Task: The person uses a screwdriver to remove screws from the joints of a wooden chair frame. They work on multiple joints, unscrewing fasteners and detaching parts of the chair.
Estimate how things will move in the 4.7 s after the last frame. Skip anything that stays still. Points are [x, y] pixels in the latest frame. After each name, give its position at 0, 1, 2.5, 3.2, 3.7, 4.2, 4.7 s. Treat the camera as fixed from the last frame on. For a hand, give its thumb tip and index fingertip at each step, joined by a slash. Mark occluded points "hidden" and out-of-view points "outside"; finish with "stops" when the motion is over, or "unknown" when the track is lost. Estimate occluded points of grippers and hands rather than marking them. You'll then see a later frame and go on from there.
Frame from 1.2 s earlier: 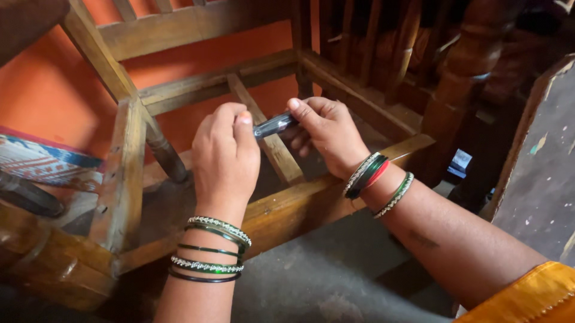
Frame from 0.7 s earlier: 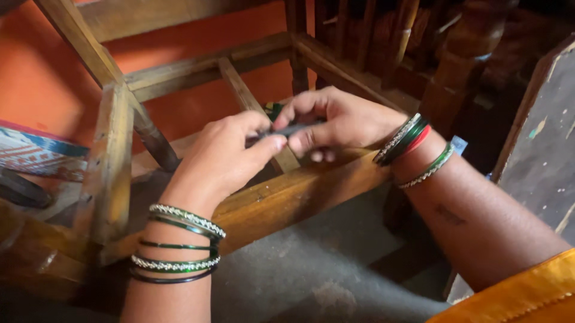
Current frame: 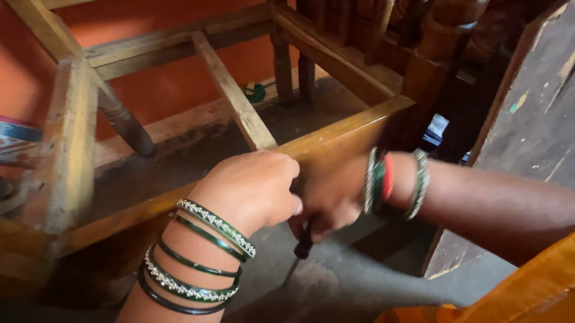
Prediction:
black-handled screwdriver: [301, 250] [298, 235] [306, 245] stops
left hand: [290, 204]/[280, 195] [249, 123]/[203, 98] [241, 142]/[223, 166] [237, 154]/[224, 175] [223, 136]/[210, 132] [164, 114]/[129, 101] [198, 80]/[167, 65]
right hand: [315, 242]/[303, 240] [323, 231]/[305, 224] [250, 157]/[255, 142] [242, 145]/[251, 130] [232, 121]/[244, 96] [221, 103]/[223, 88] [202, 72]/[221, 69]

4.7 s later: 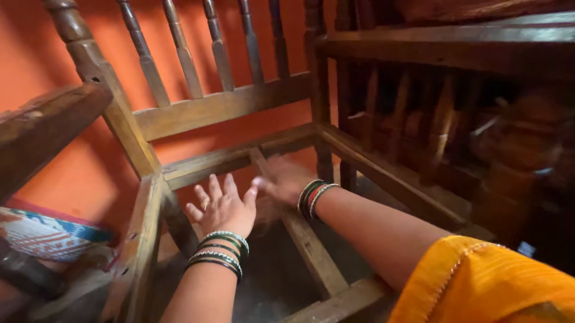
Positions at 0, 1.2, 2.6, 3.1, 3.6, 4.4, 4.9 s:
left hand: [253, 188]/[226, 173] [246, 195]/[224, 183] [314, 254]/[304, 224] [315, 253]/[294, 231] [305, 255]/[289, 252] [288, 236]/[223, 184] [280, 223]/[204, 167]
right hand: [256, 180]/[271, 172] [341, 189]/[353, 161] [324, 273]/[350, 281] [315, 258]/[349, 261] [314, 265]/[326, 244] [367, 190]/[361, 146] [398, 163]/[384, 130]

